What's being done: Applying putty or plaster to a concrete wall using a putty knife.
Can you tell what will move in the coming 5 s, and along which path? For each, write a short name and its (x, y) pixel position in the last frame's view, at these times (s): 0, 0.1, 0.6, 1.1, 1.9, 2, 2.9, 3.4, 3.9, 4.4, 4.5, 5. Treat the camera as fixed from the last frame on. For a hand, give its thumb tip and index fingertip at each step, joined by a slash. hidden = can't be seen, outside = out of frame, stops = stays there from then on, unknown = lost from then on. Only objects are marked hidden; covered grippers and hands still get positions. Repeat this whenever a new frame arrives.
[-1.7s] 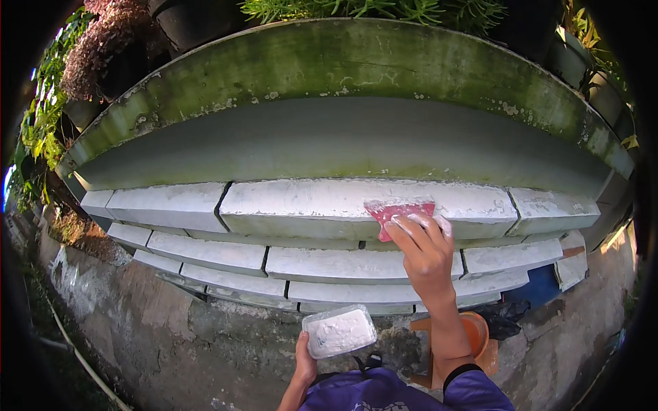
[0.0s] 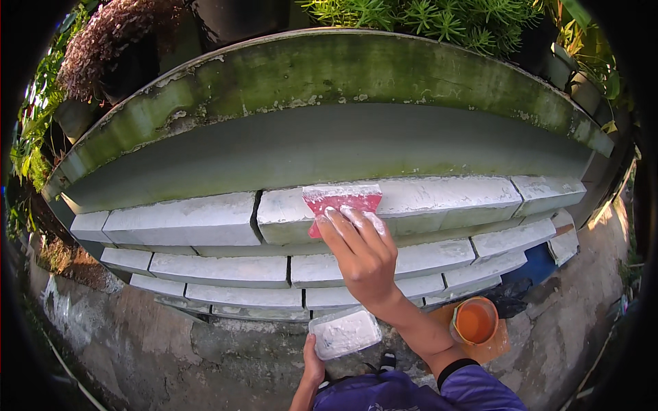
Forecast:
red putty knife: (341, 201) (332, 193) (306, 196) (396, 201) (457, 241) (443, 267) (415, 309) (415, 308) (408, 311) (410, 306) (409, 308) (402, 307)
clear plastic tub of white putty: (344, 333) (347, 331) (344, 334) (342, 335) (359, 333) (363, 331) (400, 319) (402, 319) (398, 322) stops
left hand: (308, 335)/(322, 328) (311, 334)/(324, 328) (308, 337)/(321, 330) (307, 339)/(320, 332) (324, 332)/(337, 326) (328, 330)/(340, 324) (376, 312)/(381, 306) (377, 313)/(379, 305) (372, 315)/(377, 308) (373, 313)/(379, 307) (372, 312)/(378, 306) (368, 316)/(375, 310)
right hand: (331, 237)/(326, 222) (318, 220)/(315, 207) (293, 225)/(285, 208) (396, 229)/(389, 211) (463, 268)/(456, 257) (454, 289)/(446, 278) (429, 310)/(422, 291) (429, 309)/(424, 291) (424, 311)/(418, 295) (424, 302)/(417, 286) (423, 304)/(415, 288) (412, 304)/(406, 289)

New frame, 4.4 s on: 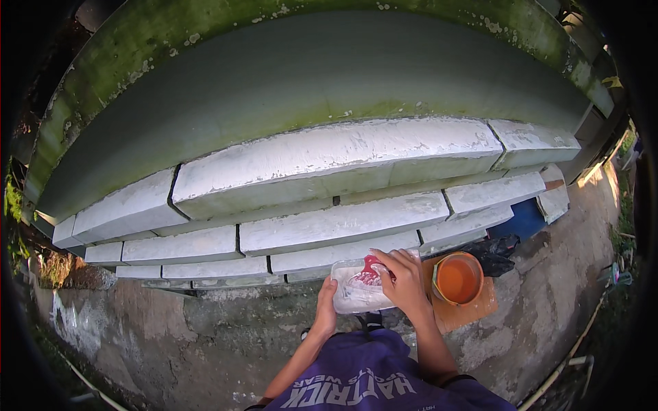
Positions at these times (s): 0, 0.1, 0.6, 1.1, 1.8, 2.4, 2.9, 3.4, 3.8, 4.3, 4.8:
red putty knife: (367, 275) (366, 277) (357, 276) (354, 283) (359, 291) (359, 292) (375, 270) (372, 270) (374, 266) (476, 160) (436, 157)
clear plastic tub of white putty: (363, 286) (361, 285) (359, 288) (355, 292) (362, 298) (363, 298) (356, 295) (356, 290) (354, 289) (346, 286) (337, 288)
left hand: (331, 280)/(341, 271) (329, 279)/(339, 270) (326, 283)/(337, 275) (324, 289)/(335, 280) (329, 294)/(338, 284) (329, 294)/(337, 283) (318, 293)/(330, 285) (318, 288)/(329, 281) (313, 286)/(329, 279) (305, 285)/(321, 278) (296, 291)/(312, 283)
right hand: (384, 270)/(374, 251) (382, 272)/(372, 254) (370, 273)/(361, 255) (367, 275)/(359, 259) (365, 274)/(357, 261) (361, 276)/(353, 265) (384, 253)/(378, 246) (383, 254)/(378, 247) (389, 256)/(386, 249) (494, 186)/(512, 179) (448, 177)/(444, 166)

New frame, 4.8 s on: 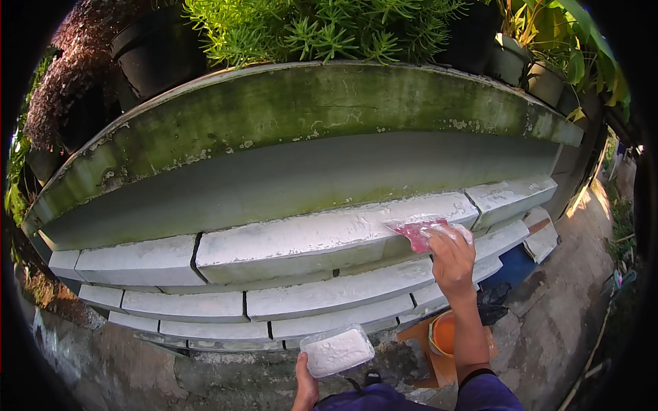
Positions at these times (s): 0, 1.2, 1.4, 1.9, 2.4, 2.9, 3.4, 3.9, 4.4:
red putty knife: (417, 230) (418, 226) (396, 221) (385, 220) (389, 223) (391, 226) (418, 209) (427, 214) (436, 223)
right hand: (429, 244)/(424, 237) (431, 247)/(423, 234) (407, 245)/(401, 231) (382, 244)/(377, 232) (376, 248)/(373, 236) (383, 253)/(378, 240) (431, 227)/(419, 217) (444, 230)/(434, 222) (452, 243)/(442, 235)

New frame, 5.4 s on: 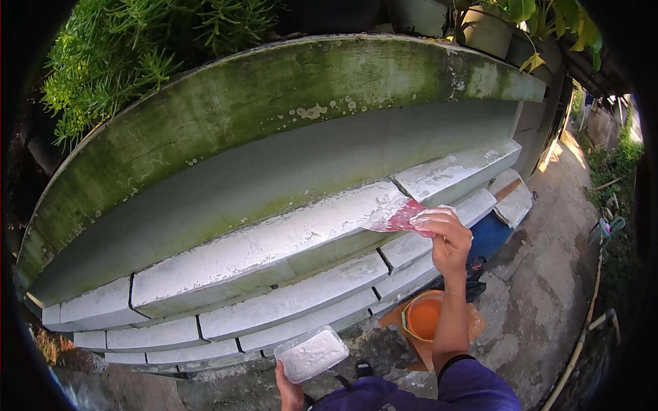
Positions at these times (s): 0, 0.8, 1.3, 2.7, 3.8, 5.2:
red putty knife: (396, 216) (406, 186) (403, 191) (334, 243) (302, 326) (298, 340)
clear plastic tub of white putty: (311, 353) (322, 339) (322, 334) (306, 357) (317, 343) (315, 351)
left hand: (275, 362)/(289, 351) (289, 351)/(300, 339) (291, 351)/(300, 340) (274, 368)/(284, 359) (285, 348)/(295, 335) (278, 354)/(287, 342)
right hand: (428, 226)/(416, 221) (424, 202)/(410, 196) (422, 211)/(407, 201) (345, 267)/(329, 268) (315, 320)/(294, 306) (295, 328)/(279, 319)

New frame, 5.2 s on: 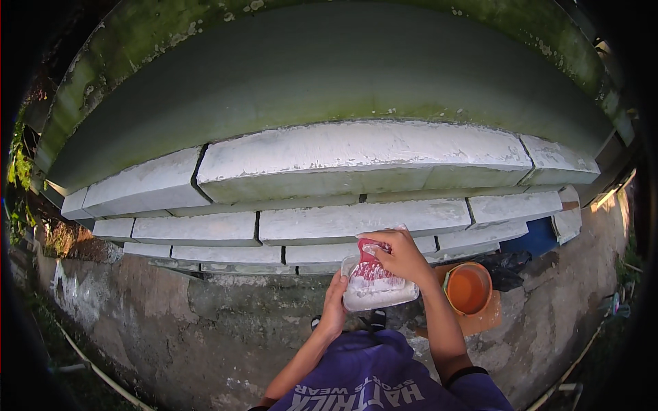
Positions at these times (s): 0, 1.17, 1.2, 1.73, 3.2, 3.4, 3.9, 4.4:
red putty knife: (372, 265) (458, 242) (474, 236) (535, 149) (515, 146) (512, 162) (533, 172) (544, 184)
clear plastic tub of white putty: (379, 283) (366, 274) (367, 274) (374, 279) (365, 272) stops
left hand: (342, 276)/(350, 265) (328, 273)/(341, 263) (328, 272)/(341, 263) (333, 274)/(348, 266) (325, 270)/(339, 262) stops
right hand: (373, 252)/(360, 237) (474, 247)/(473, 233) (489, 245)/(490, 229) (555, 172)/(562, 164) (529, 170)/(523, 152) (518, 192)/(513, 173) (531, 201)/(527, 184) (540, 205)/(541, 189)

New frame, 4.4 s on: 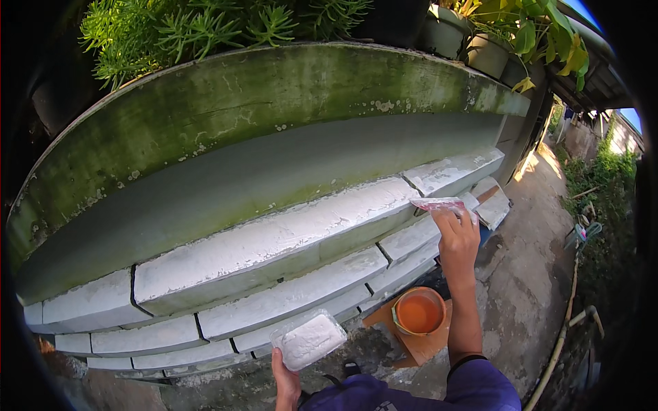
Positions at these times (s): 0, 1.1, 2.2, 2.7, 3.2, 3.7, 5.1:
red putty knife: (438, 206) (399, 190) (405, 209) (400, 201) (397, 207) (389, 222) (365, 207)
right hand: (440, 225)/(436, 211) (412, 213)/(400, 200) (411, 237)/(403, 229) (406, 228)/(397, 217) (415, 231)/(402, 221) (403, 240)/(390, 232) (380, 232)/(365, 227)

